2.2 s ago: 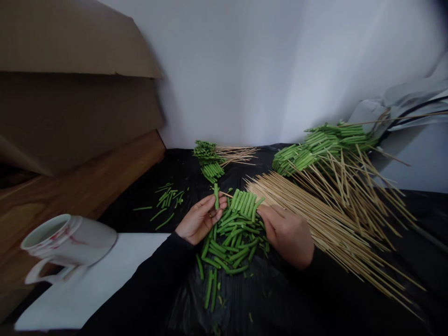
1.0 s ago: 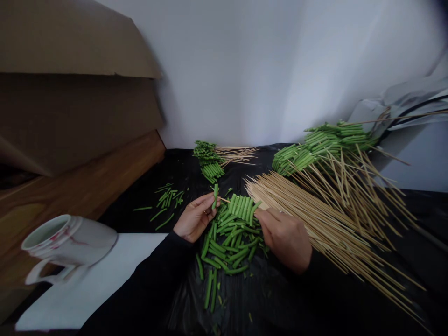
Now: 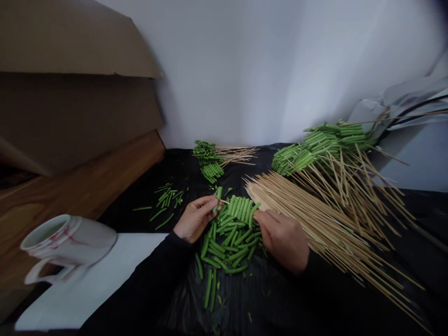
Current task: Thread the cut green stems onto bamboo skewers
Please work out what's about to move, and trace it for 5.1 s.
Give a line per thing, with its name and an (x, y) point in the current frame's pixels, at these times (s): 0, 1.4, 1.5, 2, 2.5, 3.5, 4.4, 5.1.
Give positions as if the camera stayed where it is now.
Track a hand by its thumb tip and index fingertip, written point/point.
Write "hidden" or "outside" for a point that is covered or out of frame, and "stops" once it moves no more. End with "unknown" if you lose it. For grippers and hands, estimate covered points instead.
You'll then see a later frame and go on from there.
bamboo skewer loaded with green stems: (244, 210) (249, 199) (250, 198) (245, 203) (242, 207) (242, 210) stops
cut green stem: (218, 199) (233, 193) (234, 191) (229, 197) (227, 201) (227, 204) stops
cut green stem: hidden (241, 224) (237, 217) (215, 197) (215, 196) (216, 199) (217, 203) (221, 204)
left hand: (222, 203)/(221, 201) (239, 228)/(240, 226) (236, 221)/(236, 218) (218, 200)/(218, 194) (216, 199)/(218, 193) (218, 201)/(216, 198) (219, 204)/(218, 201) (223, 205)/(221, 203)
right hand: (261, 219)/(256, 224) (267, 210)/(261, 210) (268, 209)/(261, 209) (264, 214)/(257, 212) (260, 217)/(255, 217) (260, 219)/(256, 223) (260, 220)/(255, 225) (257, 220)/(251, 221)

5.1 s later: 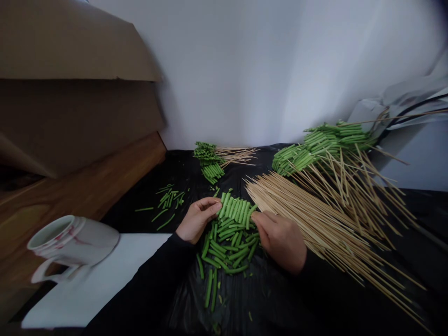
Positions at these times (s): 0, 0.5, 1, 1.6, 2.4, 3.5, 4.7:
bamboo skewer loaded with green stems: (239, 211) (231, 202) (232, 199) (211, 151) (207, 142) stops
cut green stem: (225, 205) (217, 198) (219, 199) hidden hidden hidden hidden
cut green stem: (221, 204) (213, 197) (216, 199) hidden hidden hidden hidden
left hand: (223, 205)/(222, 203) (213, 196)/(213, 197) (216, 200)/(214, 201) (199, 155)/(194, 157) unknown
right hand: (258, 220)/(252, 221) (263, 214)/(256, 210) (270, 203)/(263, 195) (261, 216)/(251, 208) (263, 212)/(255, 212) (279, 204)/(280, 210) (306, 196)/(308, 196)

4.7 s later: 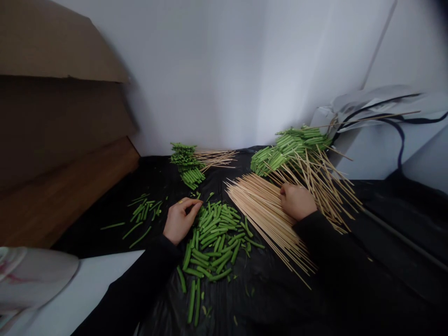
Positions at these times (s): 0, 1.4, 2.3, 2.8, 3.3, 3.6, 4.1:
bamboo skewer: hidden hidden hidden hidden hidden (276, 186) (271, 195)
right hand: (282, 194)/(283, 194) (271, 191)/(266, 193) (285, 192)/(283, 197) (284, 194)/(284, 195) (284, 194)/(285, 195) (280, 191)/(281, 192) (273, 193)/(273, 197)

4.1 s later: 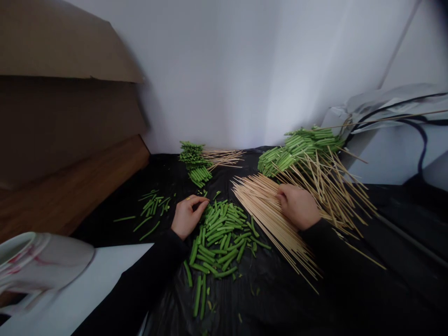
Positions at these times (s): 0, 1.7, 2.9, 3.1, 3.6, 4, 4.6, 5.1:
bamboo skewer: (279, 196) hidden (252, 216) (251, 216) (250, 217) (249, 213) (250, 217) (249, 217)
cut green stem: hidden hidden hidden hidden (215, 228) (217, 211) (217, 204) (219, 207)
left hand: (208, 202)/(209, 203) (233, 228)/(242, 220) (218, 224)/(223, 225) (217, 226)/(220, 228) (222, 229)/(220, 228) (218, 213)/(218, 213) (218, 206)/(221, 203) (221, 208)/(225, 208)

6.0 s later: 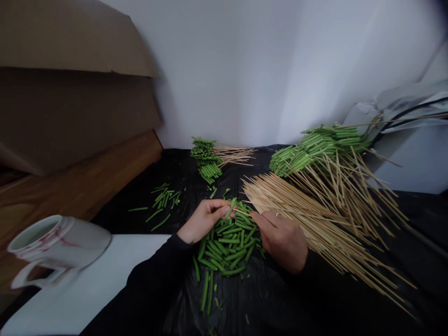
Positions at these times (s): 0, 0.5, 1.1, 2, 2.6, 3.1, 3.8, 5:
bamboo skewer: (260, 220) (260, 217) (259, 221) (259, 222) (257, 215) (249, 215) (262, 202) (262, 207)
cut green stem: (232, 207) (232, 201) (233, 204) (235, 205) (230, 198) (246, 210) (264, 227) (264, 227)
left hand: (235, 208)/(239, 212) (232, 205)/(231, 204) (235, 210)/(232, 208) (237, 212)/(236, 212) (231, 205)/(230, 205) (244, 222)/(245, 215) (224, 203)/(223, 199) (223, 196)/(225, 193)
right hand: (261, 221)/(250, 214) (261, 219)/(251, 211) (261, 222)/(251, 216) (259, 223)/(249, 216) (260, 217)/(252, 214) (256, 221)/(249, 217) (270, 210)/(261, 203) (264, 213)/(255, 206)

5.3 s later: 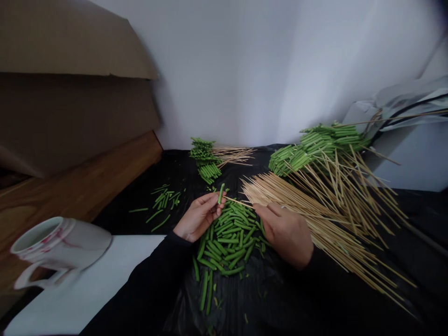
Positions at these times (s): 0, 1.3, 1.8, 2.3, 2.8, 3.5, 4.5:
bamboo skewer: (260, 210) (261, 212) (261, 212) (261, 213) (260, 215) (258, 216) (253, 218)
cut green stem: (221, 193) (220, 200) (219, 201) (219, 202) (220, 204) (220, 206) (233, 219)
left hand: (222, 197)/(226, 193) (221, 198)/(224, 192) (220, 198)/(222, 193) (221, 199)/(222, 194) (223, 201)/(224, 196) (224, 199)/(223, 196) (241, 213)/(239, 214)
right hand: (262, 214)/(253, 208) (262, 214)/(255, 210) (263, 215)/(255, 211) (262, 216)/(254, 209) (261, 218)/(253, 214) (260, 218)/(251, 216) (255, 221)/(249, 223)

